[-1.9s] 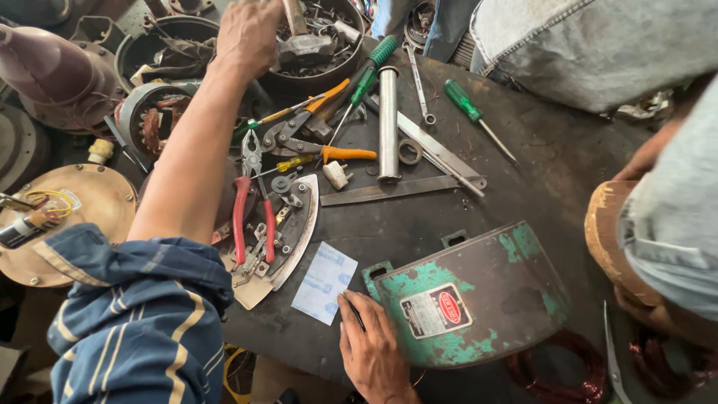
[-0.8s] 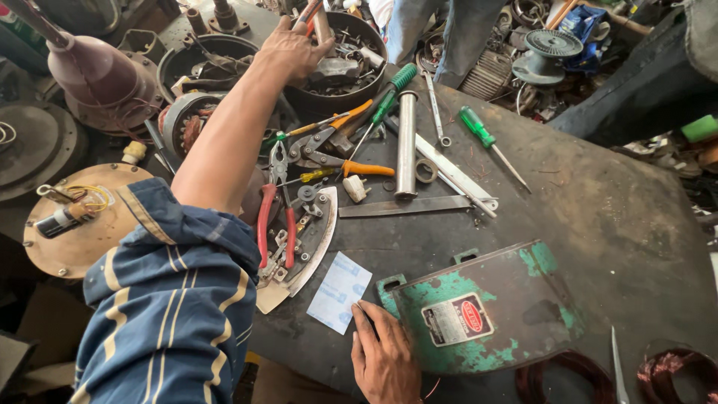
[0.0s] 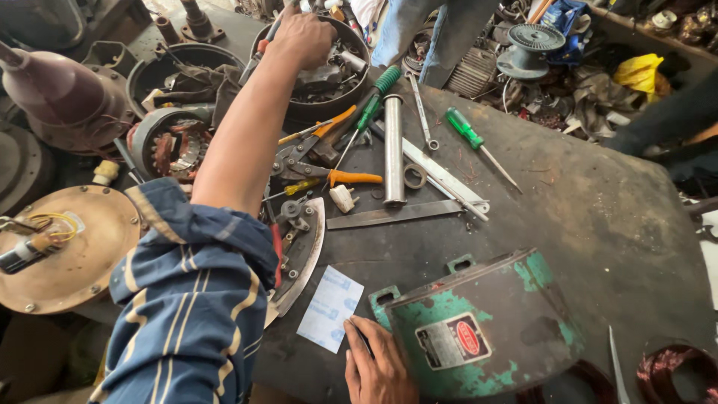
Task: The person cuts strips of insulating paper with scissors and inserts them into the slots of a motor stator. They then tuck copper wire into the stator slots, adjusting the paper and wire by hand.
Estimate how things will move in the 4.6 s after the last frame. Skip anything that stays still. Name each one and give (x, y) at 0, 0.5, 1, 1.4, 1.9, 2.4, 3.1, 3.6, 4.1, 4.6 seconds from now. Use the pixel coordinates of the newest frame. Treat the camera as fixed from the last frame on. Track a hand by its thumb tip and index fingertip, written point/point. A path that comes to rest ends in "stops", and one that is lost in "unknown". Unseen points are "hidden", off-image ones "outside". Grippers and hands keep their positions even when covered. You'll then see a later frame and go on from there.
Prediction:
blue-printed insulating paper strip: hidden hidden (344, 45) (379, 146) (356, 285) (333, 313) (341, 374) (341, 381) outside (346, 394)
small insulating paper piece: hidden hidden hidden hidden (366, 275) (343, 292) stops
blue-printed insulating paper sheet: (330, 309) (330, 309) (330, 309) (330, 309) (330, 309) (339, 331) (329, 339) stops
right hand: (351, 354)/(349, 323) (354, 354)/(353, 323) (353, 354)/(354, 322) (355, 367)/(361, 335) (365, 381)/(366, 354) (368, 375)/(368, 352) outside outside outside outside/(360, 393)

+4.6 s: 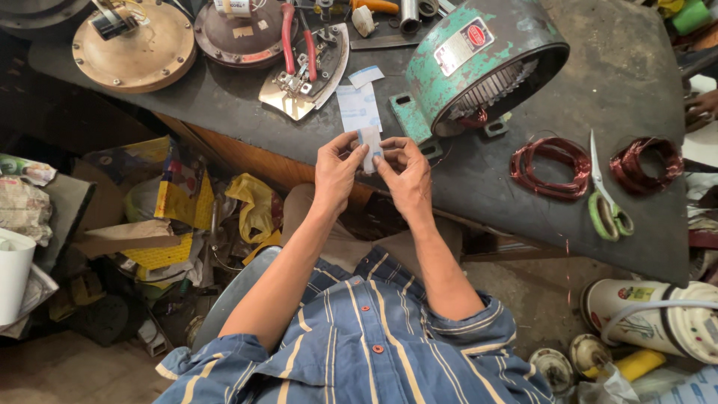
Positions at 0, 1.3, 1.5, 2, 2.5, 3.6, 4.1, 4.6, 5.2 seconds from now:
green-handled scissors: (602, 193) (602, 193) (602, 193) (602, 193) (615, 193) (528, 288) (403, 235) (389, 211) (389, 210)
blue-printed insulating paper strip: (371, 149) (370, 144) (366, 145) (365, 144) (367, 137) stops
left hand: (367, 145)/(366, 132) (367, 149)/(365, 132) (362, 149)/(360, 132) (359, 147)/(354, 128) (362, 138)/(358, 121) (362, 135)/(358, 115) (362, 136)/(359, 118) stops
right hand: (375, 160)/(383, 145) (373, 153)/(385, 142) (373, 153)/(383, 139) (529, 205)/(530, 198) (618, 216)/(637, 204) (512, 307)/(515, 262) (393, 262)/(392, 237) (371, 231)/(374, 202) (376, 229)/(374, 202)

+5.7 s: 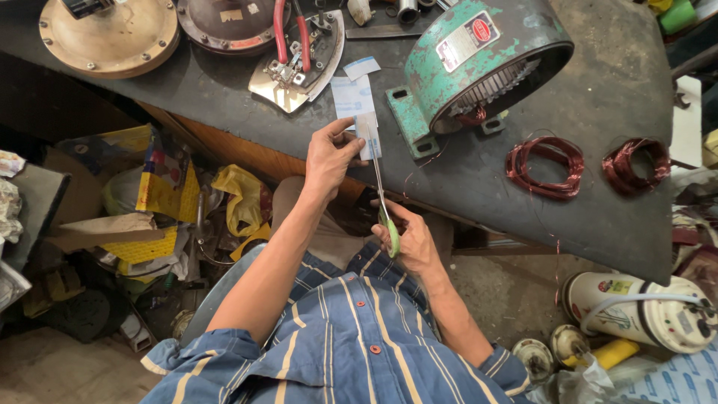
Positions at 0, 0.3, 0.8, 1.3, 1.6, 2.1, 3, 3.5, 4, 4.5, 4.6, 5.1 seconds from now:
green-handled scissors: (384, 209) (383, 201) (387, 185) (381, 174) (382, 162) (379, 159) (374, 154) (372, 147) (372, 102) (369, 108) stops
blue-printed insulating paper strip: (368, 137) (371, 137) (374, 136) (369, 124) (369, 120) (366, 121) (361, 124) (361, 123) (345, 125) (346, 152) (351, 161) (355, 179)
left hand: (363, 139)/(361, 120) (367, 142)/(365, 121) (371, 139)/(369, 118) (366, 125)/(363, 105) (366, 122)/(367, 105) (365, 122)/(363, 106) (359, 124)/(357, 108) (359, 124)/(358, 109) (346, 127)/(342, 106) (347, 155)/(346, 133) (351, 164)/(350, 142) (352, 189)/(363, 187)
right hand: (371, 230)/(372, 203) (371, 227)/(371, 200) (373, 208)/(374, 186) (369, 188)/(372, 170) (371, 174)/(369, 160) (370, 171)/(365, 158) (360, 166)/(357, 158) (356, 161)/(357, 162) (372, 140)/(382, 103) (360, 140)/(360, 122) (353, 146)/(353, 130) (359, 163)/(358, 153)

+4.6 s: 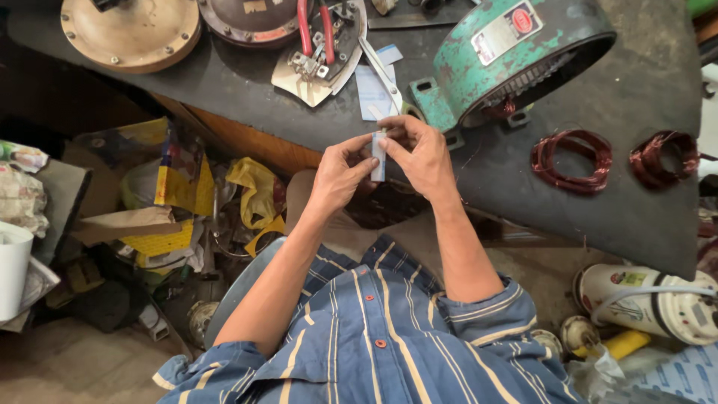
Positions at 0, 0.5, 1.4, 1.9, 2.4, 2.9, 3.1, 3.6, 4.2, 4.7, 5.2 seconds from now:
blue-printed insulating paper strip: (378, 157) (382, 175) (387, 203) (447, 229) (476, 207) (466, 204) (464, 210) (448, 221) (447, 218) (441, 213) (446, 208)
left hand: (377, 160)/(376, 137) (379, 186)/(390, 183) (387, 206)/(394, 214) (443, 230)/(441, 240) (477, 205)/(478, 216) (470, 202)/(468, 214) (468, 208)/(466, 219) (454, 219)/(453, 229) (451, 218)/(452, 227) (445, 212)/(447, 222) (450, 205)/(451, 216)
right hand: (382, 141)/(382, 125) (387, 159)/(385, 149) (397, 191)/(395, 180) (466, 220)/(462, 207) (534, 161)/(541, 143) (471, 80)/(478, 80) (468, 77)/(475, 80) (471, 81)/(480, 78) (486, 88)/(494, 86) (500, 120)/(513, 103) (498, 117)/(506, 106)

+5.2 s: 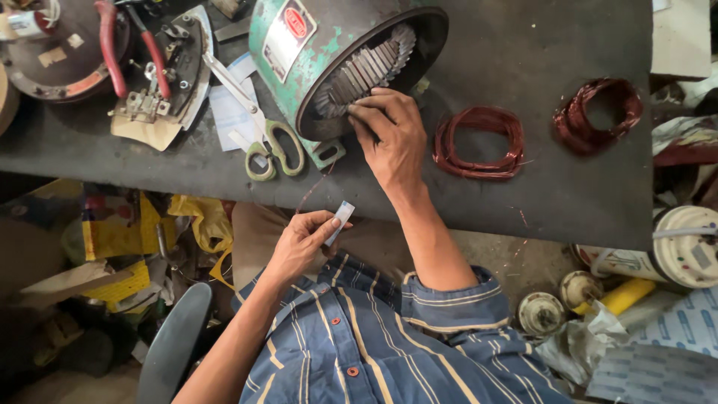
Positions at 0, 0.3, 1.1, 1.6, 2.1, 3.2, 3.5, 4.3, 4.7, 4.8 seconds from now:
green-handled scissors: (259, 121) (259, 121) (259, 121) (259, 121) (259, 121) (259, 121) (259, 121) (260, 119) (290, 220) (298, 240)
blue-printed insulating paper strip: (339, 222) (339, 219) (307, 239) (294, 255) (291, 257) (278, 267) (266, 264) (244, 261) (237, 258) (238, 257)
left hand: (340, 220)/(350, 228) (340, 218)/(350, 229) (307, 238)/(322, 245) (287, 257)/(305, 264) (265, 277)/(290, 271) (258, 282)/(280, 279) (253, 276)/(273, 274) (232, 274)/(253, 269) (223, 271)/(244, 267) (224, 270)/(245, 266)
right hand: (354, 117)/(354, 105) (352, 115)/(354, 105) (327, 214)/(322, 199) (305, 241)/(300, 227) (303, 241)/(301, 226) (291, 255)/(287, 240) (273, 248)/(268, 235) (267, 145)/(256, 96) (291, 254)/(295, 195) (302, 285)/(304, 228)

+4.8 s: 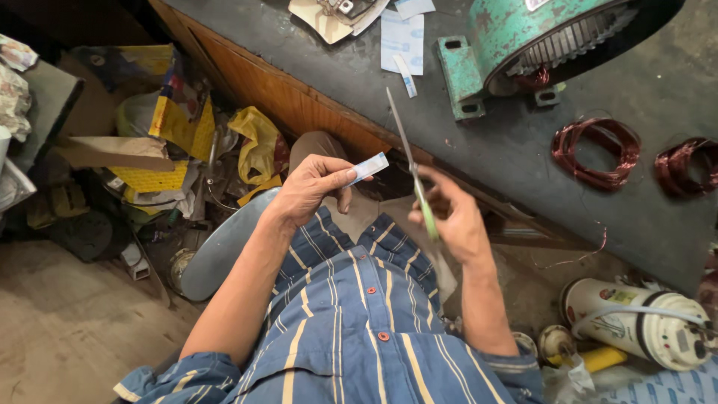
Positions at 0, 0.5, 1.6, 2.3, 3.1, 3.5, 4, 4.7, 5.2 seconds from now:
green-handled scissors: (415, 177) (413, 223) (412, 221) (411, 219) (439, 130) (399, 127) (435, 119) (402, 128) (384, 130)
blue-printed insulating paper strip: (368, 167) (380, 171) (380, 177) (376, 174) (382, 174) (382, 178) (397, 164) (367, 167) (350, 171)
narrow white paper strip: hidden hidden hidden hidden hidden (380, 182) (357, 176) (340, 187) (337, 159)
left hand: (354, 173)/(366, 179) (366, 176)/(375, 184) (368, 179)/(377, 187) (364, 177)/(373, 184) (371, 176)/(383, 186) (369, 186)/(384, 187) (347, 178)/(365, 169) (347, 173)/(355, 171) (361, 170)/(361, 163)
right hand: (408, 218)/(421, 169) (408, 262)/(403, 217) (407, 258)/(404, 213) (406, 257)/(406, 214) (428, 165)/(452, 113) (393, 165)/(398, 123) (414, 155)/(434, 112) (382, 166)/(401, 124) (364, 168)/(385, 125)

